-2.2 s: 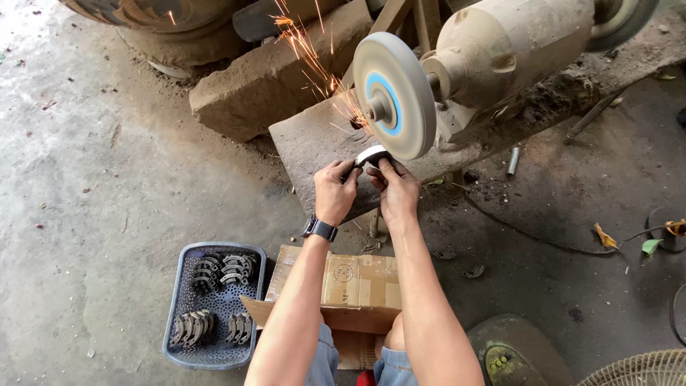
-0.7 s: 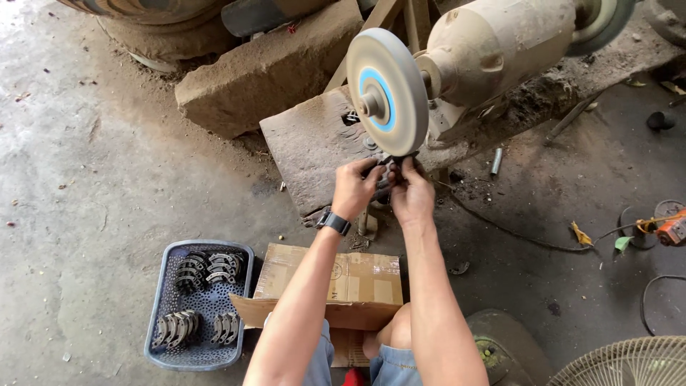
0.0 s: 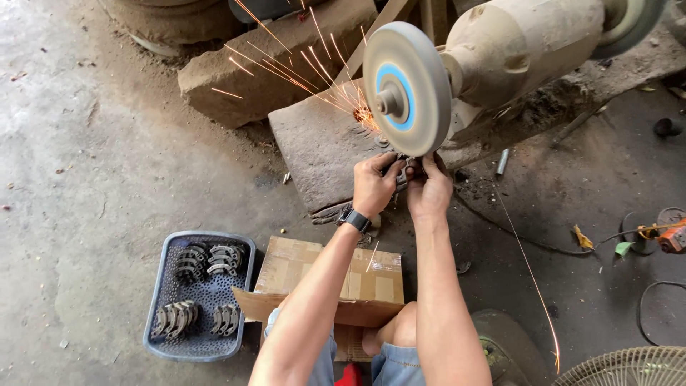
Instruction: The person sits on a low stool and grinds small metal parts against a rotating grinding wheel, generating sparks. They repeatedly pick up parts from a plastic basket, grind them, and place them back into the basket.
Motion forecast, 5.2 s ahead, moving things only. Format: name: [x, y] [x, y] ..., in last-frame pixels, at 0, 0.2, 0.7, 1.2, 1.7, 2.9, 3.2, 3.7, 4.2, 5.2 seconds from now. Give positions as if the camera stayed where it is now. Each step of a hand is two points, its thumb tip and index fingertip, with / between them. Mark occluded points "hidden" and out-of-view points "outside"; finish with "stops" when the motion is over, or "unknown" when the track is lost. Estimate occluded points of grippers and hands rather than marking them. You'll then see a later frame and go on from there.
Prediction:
curved metal clutch shoe: [408, 160] [401, 155] [404, 155] [401, 153] [402, 155] [393, 152] [386, 152] [378, 152] stops
left hand: [401, 163]/[398, 155] [393, 165]/[389, 157] [396, 167]/[393, 157] [385, 163]/[383, 154] [395, 163]/[391, 154] [381, 160]/[379, 153] [377, 158]/[375, 150] [360, 163]/[360, 153] stops
right hand: [429, 151]/[425, 145] [419, 152]/[418, 146] [421, 150]/[418, 146] [414, 156]/[411, 150] [421, 153]/[418, 148] [408, 157]/[404, 152] [402, 157]/[397, 153] [387, 158]/[383, 153] [388, 152]/[384, 147] [390, 153]/[387, 147]

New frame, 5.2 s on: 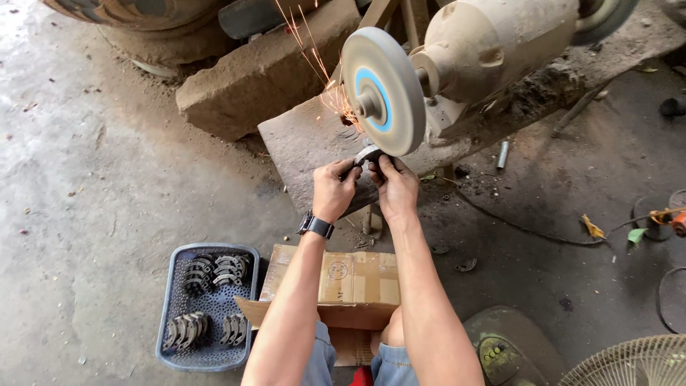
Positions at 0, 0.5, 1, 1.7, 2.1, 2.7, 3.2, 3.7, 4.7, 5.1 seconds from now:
curved metal clutch shoe: [368, 153] [364, 150] [368, 152] [369, 151] [368, 158] [385, 155] [407, 157] [405, 159] [404, 153] [384, 153]
left hand: [358, 169]/[356, 160] [353, 165]/[350, 157] [356, 167]/[354, 158] [358, 165]/[355, 158] [350, 168]/[349, 159] [369, 165]/[366, 156] [397, 161]/[394, 157] [396, 161]/[392, 153] [388, 154]/[390, 154] [376, 167]/[379, 169]
right hand: [384, 156]/[381, 151] [379, 155]/[375, 152] [382, 158]/[378, 154] [384, 157]/[380, 152] [379, 164]/[375, 158] [400, 161]/[394, 157] [428, 148]/[422, 142] [424, 147]/[418, 142] [417, 161]/[414, 161] [399, 152]/[397, 149]

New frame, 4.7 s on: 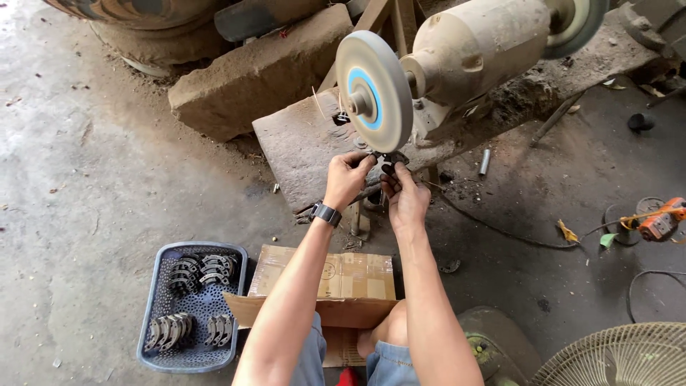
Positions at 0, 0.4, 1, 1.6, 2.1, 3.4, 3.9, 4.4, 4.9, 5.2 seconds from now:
curved metal clutch shoe: [388, 158] [369, 157] [368, 156] [367, 153] [339, 167] [268, 242] [351, 167] [355, 155] [348, 153] [348, 154]
left hand: [373, 158]/[375, 158] [361, 170]/[364, 172] [349, 167]/[352, 156] [349, 163]/[353, 149] [326, 187]/[324, 178] [273, 278]/[270, 259] [335, 183]/[333, 180] [343, 169]/[343, 168] [337, 167]/[337, 161] [339, 164]/[338, 157]
right hand: [400, 165]/[397, 165] [384, 156]/[382, 153] [382, 162]/[376, 157] [383, 158]/[378, 154] [353, 164]/[347, 163] [277, 227]/[272, 229] [366, 169]/[362, 167] [372, 157]/[367, 155] stops

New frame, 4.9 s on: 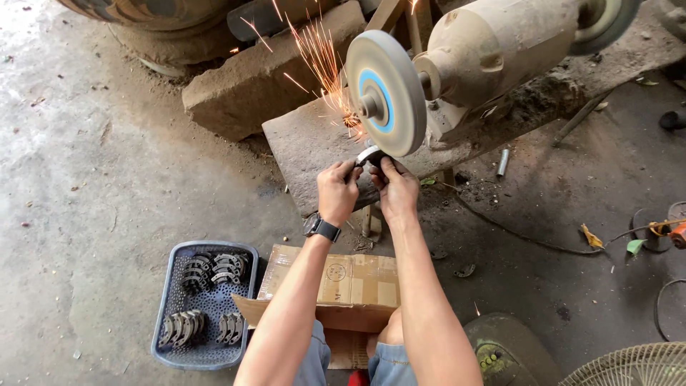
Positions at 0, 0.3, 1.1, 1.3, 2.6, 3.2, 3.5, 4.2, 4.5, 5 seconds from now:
curved metal clutch shoe: [369, 155] [369, 156] [300, 222] [261, 241] [232, 244] [235, 267] stops
curved metal clutch shoe: [464, 271] [464, 271] [464, 271] [464, 271] [464, 271] [464, 271] [464, 271] [474, 241] [453, 244] [469, 166]
left hand: [357, 170]/[357, 163] [359, 167]/[358, 160] [297, 257]/[295, 242] [270, 273]/[268, 259] [231, 252]/[229, 248] [425, 264]/[426, 251] [513, 254]/[512, 238] [439, 263]/[442, 243] [442, 247]/[443, 227] [424, 185]/[421, 172]
right hand: [386, 159]/[382, 155] [388, 162]/[384, 157] [306, 208]/[296, 210] [277, 224]/[271, 218] [258, 230]/[257, 222] [470, 234]/[464, 230] [546, 243]/[535, 249] [467, 236]/[482, 245] [458, 237]/[455, 243] [466, 161]/[462, 167]

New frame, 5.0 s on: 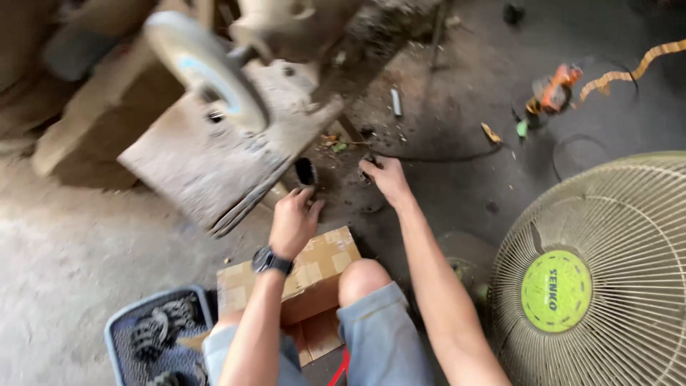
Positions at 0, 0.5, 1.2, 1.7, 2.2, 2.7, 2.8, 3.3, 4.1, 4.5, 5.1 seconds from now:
curved metal clutch shoe: [369, 166] [327, 181] [309, 193] [300, 195] [306, 193] [308, 193] [310, 195] [299, 198] [308, 201] [312, 199] [299, 198]
left hand: [321, 203]/[315, 191] [319, 195]/[322, 195] [296, 199]/[292, 193] [289, 200]/[286, 193] [296, 199]/[293, 194] [297, 199]/[294, 193] [301, 199]/[297, 193] [286, 213]/[281, 205] [302, 203]/[298, 199] [305, 201]/[300, 195] [290, 211]/[286, 205]
right hand: [363, 163]/[363, 169] [337, 171]/[335, 173] [328, 188]/[324, 186] [321, 189]/[316, 186] [327, 189]/[322, 186] [328, 187]/[322, 184] [331, 187]/[326, 184] [317, 195]/[312, 193] [328, 187]/[327, 180] [333, 185]/[328, 181] [319, 193]/[313, 191]

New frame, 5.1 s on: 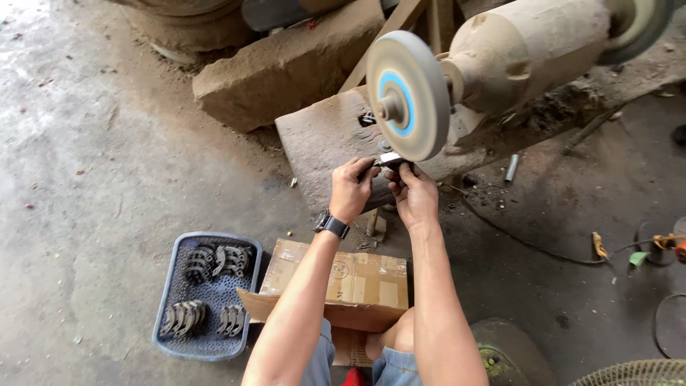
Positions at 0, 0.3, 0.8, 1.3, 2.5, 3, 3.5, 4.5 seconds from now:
curved metal clutch shoe: [390, 160] [397, 158] [409, 157] [393, 154] [391, 158] [395, 156] [397, 161] [395, 154]
left hand: [376, 168]/[374, 161] [387, 165]/[384, 157] [399, 163]/[397, 154] [380, 165]/[378, 156] [381, 169]/[377, 159] [385, 166]/[384, 156] [382, 176]/[381, 168] [384, 169]/[381, 157]
right hand: [404, 163]/[399, 159] [414, 161]/[408, 156] [426, 161]/[420, 156] [408, 156]/[403, 150] [409, 159]/[406, 153] [413, 158]/[410, 151] [410, 165]/[405, 159] [412, 158]/[408, 154]

